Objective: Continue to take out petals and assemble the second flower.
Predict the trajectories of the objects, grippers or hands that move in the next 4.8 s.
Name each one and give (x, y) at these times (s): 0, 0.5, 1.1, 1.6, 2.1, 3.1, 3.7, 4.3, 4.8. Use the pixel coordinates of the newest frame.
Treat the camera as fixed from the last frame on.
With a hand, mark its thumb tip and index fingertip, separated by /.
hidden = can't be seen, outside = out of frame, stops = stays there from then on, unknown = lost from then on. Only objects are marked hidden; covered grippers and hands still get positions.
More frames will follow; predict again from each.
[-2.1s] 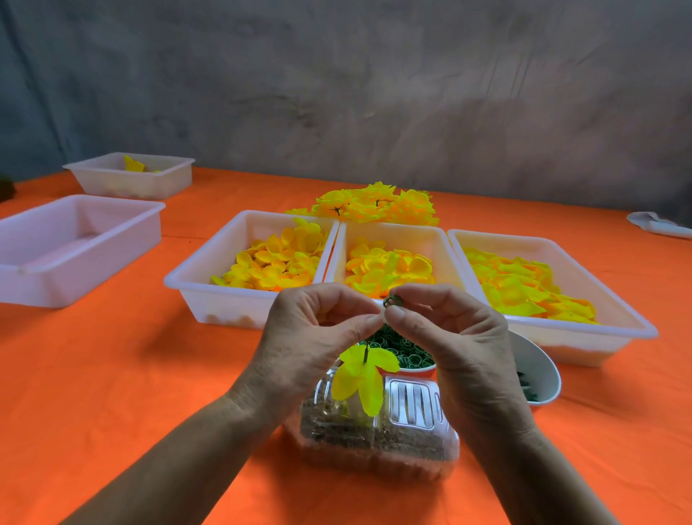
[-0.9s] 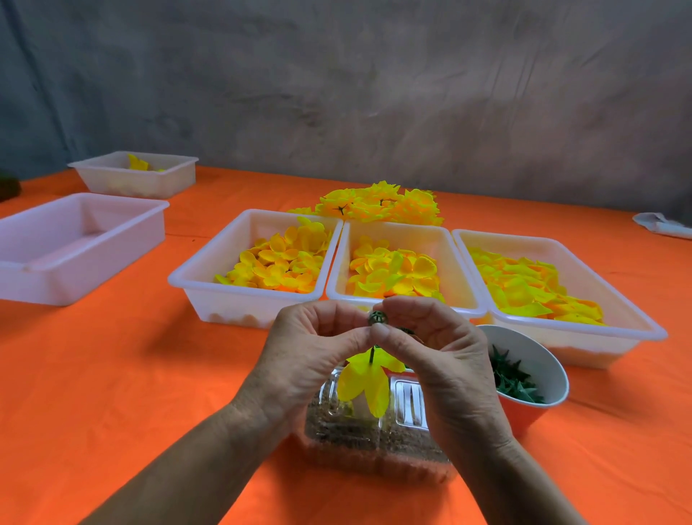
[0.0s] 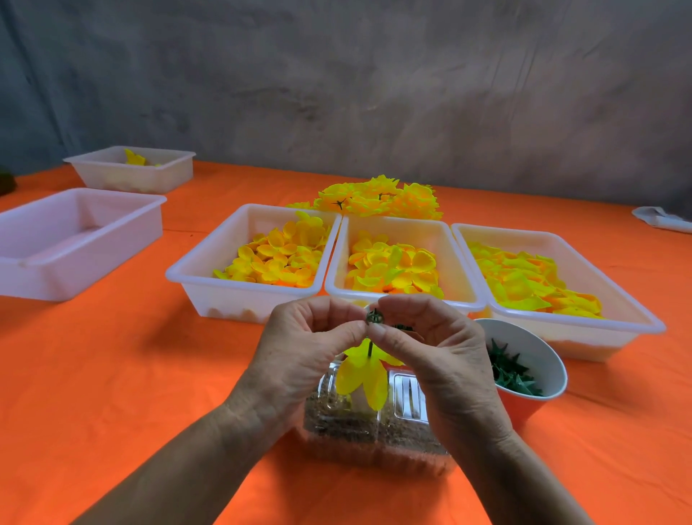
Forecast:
small green plastic ring piece: (374, 316) (373, 342) (371, 349) (371, 351) (368, 353) (372, 349) hidden hidden hidden
left hand: (380, 329)/(376, 325) (372, 335)/(372, 335) (370, 343)/(370, 339) (368, 342)/(370, 339) (367, 344)/(371, 341) (379, 358)/(366, 356) (375, 356)/(374, 352) (377, 357)/(374, 353) (378, 361)/(374, 352)
right hand: (367, 333)/(373, 308) (359, 354)/(367, 331) (369, 349)/(367, 340) (370, 348)/(366, 340) (367, 349)/(367, 348) (371, 350)/(373, 352) (405, 280)/(385, 262) (411, 256)/(418, 263) (407, 259)/(425, 275)

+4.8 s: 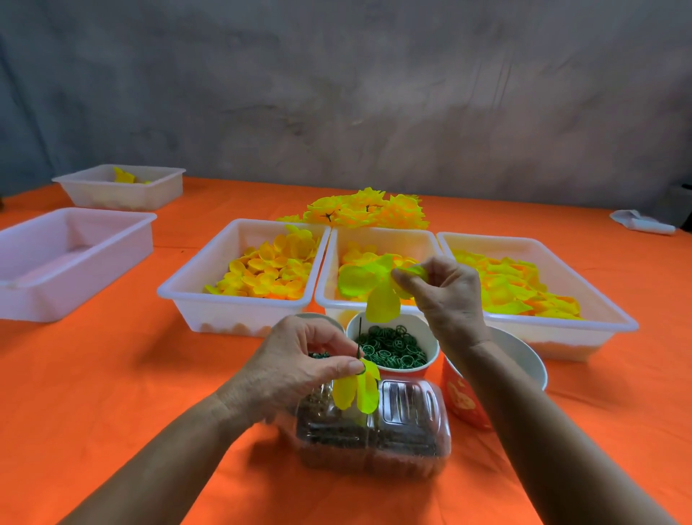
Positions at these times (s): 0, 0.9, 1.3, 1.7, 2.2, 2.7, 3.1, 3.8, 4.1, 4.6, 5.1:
rounded yellow petal layer: (381, 284) (367, 306) (363, 307) (359, 307) (353, 308) (350, 312) (355, 327) (357, 336) (356, 348) (353, 365) (353, 373)
left hand: (365, 368)/(362, 359) (363, 313)/(364, 292) unknown
right hand: (391, 269)/(408, 284) (368, 321)/(373, 307) unknown

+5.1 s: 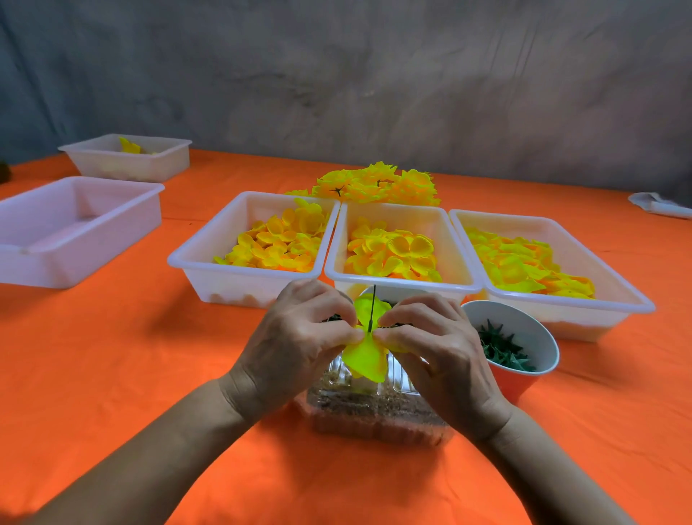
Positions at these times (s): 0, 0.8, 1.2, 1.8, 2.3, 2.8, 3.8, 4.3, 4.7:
wire stem with small yellow petals: (373, 308) (374, 302) (374, 307) (374, 311) (375, 309) (373, 310) (375, 324) hidden hidden
rounded yellow petal layer: (368, 341) (367, 346) (371, 352) (372, 349) (373, 349) (372, 350) (372, 356) stops
rounded yellow petal layer: hidden hidden hidden (386, 253) (394, 237) (406, 237) (385, 249) (379, 277) (373, 285)
left hand: (358, 320)/(355, 332) (392, 325)/(372, 324) (380, 336)/(372, 328) (381, 330)/(370, 329) (380, 331)/(371, 327) (381, 332)/(374, 326) (385, 249)/(384, 251) (381, 270)/(383, 263) (369, 273)/(373, 272)
right hand: (382, 329)/(378, 334) (388, 332)/(374, 331) (425, 310)/(404, 304) (405, 265)/(386, 254) (406, 238)/(409, 234) (429, 243)/(426, 233) (404, 263)/(393, 227) (391, 284)/(373, 254) (373, 286)/(365, 264)

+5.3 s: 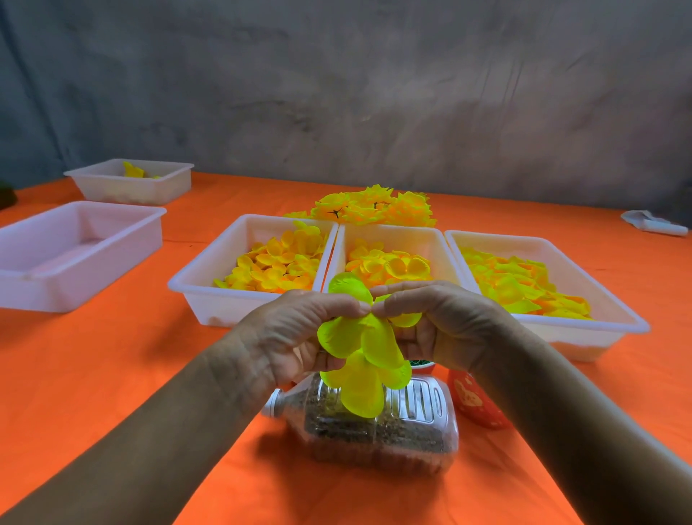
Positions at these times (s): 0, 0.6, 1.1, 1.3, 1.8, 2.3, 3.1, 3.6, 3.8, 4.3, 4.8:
rounded yellow petal layer: (368, 318) (366, 322) (366, 339) (366, 342) (366, 353) (363, 362) (364, 379) stops
left hand: (367, 312)/(379, 310) (368, 316)/(381, 316) (364, 322)/(359, 310) (362, 329)/(357, 311) (360, 348)/(360, 326) (358, 355)/(348, 340) (379, 359)/(371, 353) (374, 361)/(364, 360) (375, 361)/(364, 361) (376, 359)/(367, 357) (374, 357)/(367, 354)
right hand: (366, 316)/(360, 297) (370, 322)/(358, 300) (367, 333)/(363, 310) (366, 335)/(364, 308) (364, 349)/(361, 318) (364, 357)/(367, 326) (370, 361)/(374, 349) (393, 324)/(394, 322) (457, 291)/(451, 287) (493, 303)/(491, 310) (523, 298)/(514, 281)

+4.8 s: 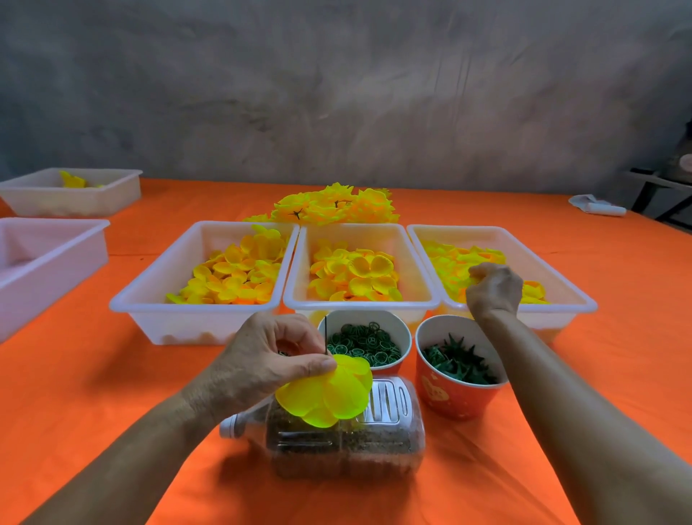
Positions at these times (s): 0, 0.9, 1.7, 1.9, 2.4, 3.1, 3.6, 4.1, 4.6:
rounded yellow petal layer: (327, 386) (327, 387) (322, 390) (320, 392) (316, 394) (314, 398) (307, 405) stops
pointed yellow petal layer: (476, 276) (423, 258) (341, 284) (327, 299) (324, 309) (311, 335) (315, 345) (310, 350) (317, 363)
left hand: (333, 366)/(326, 363) (335, 366)/(322, 365) (337, 363)/(324, 364) (337, 363)/(325, 364) (337, 364)/(324, 363) (336, 366)/(327, 352) (319, 369)/(328, 348) (302, 327)/(306, 337) (309, 345)/(291, 361)
right hand: (482, 288)/(473, 271) (425, 266)/(441, 258) (339, 279)/(341, 265) (323, 306)/(325, 292) (326, 329)/(327, 308) (328, 321)/(319, 323) (346, 322)/(315, 308) (337, 336)/(321, 320) (351, 342)/(335, 342)

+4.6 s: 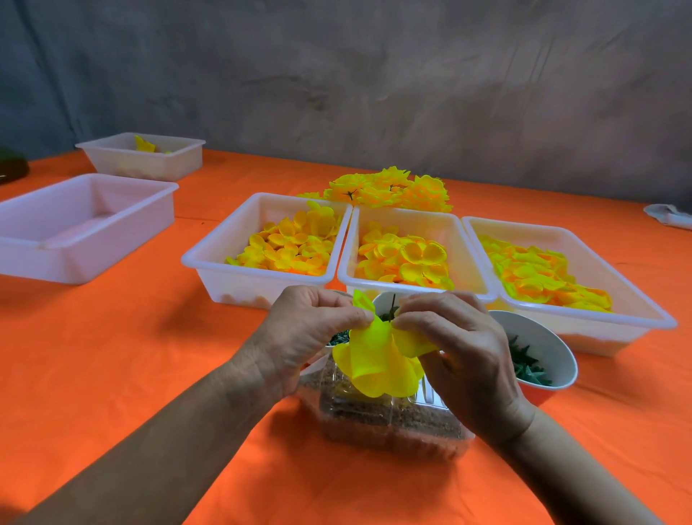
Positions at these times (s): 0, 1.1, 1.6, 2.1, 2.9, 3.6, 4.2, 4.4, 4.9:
pointed yellow petal layer: (381, 336) (381, 348) (381, 350) (385, 350) stops
pointed yellow petal layer: hidden hidden hidden hidden hidden (515, 275) (537, 263) (555, 252) (489, 265)
left hand: (371, 318)/(358, 330) (370, 336)/(365, 335) (376, 333)/(390, 316) (397, 343)/(390, 338) (398, 341)/(386, 340) stops
right hand: (417, 320)/(399, 319) (412, 335)/(393, 340) (402, 350)/(390, 349) (410, 351)/(410, 346) (524, 281)/(511, 272) (502, 280)/(500, 266) (544, 261)/(551, 255) (557, 249)/(559, 240) (483, 262)/(493, 245)

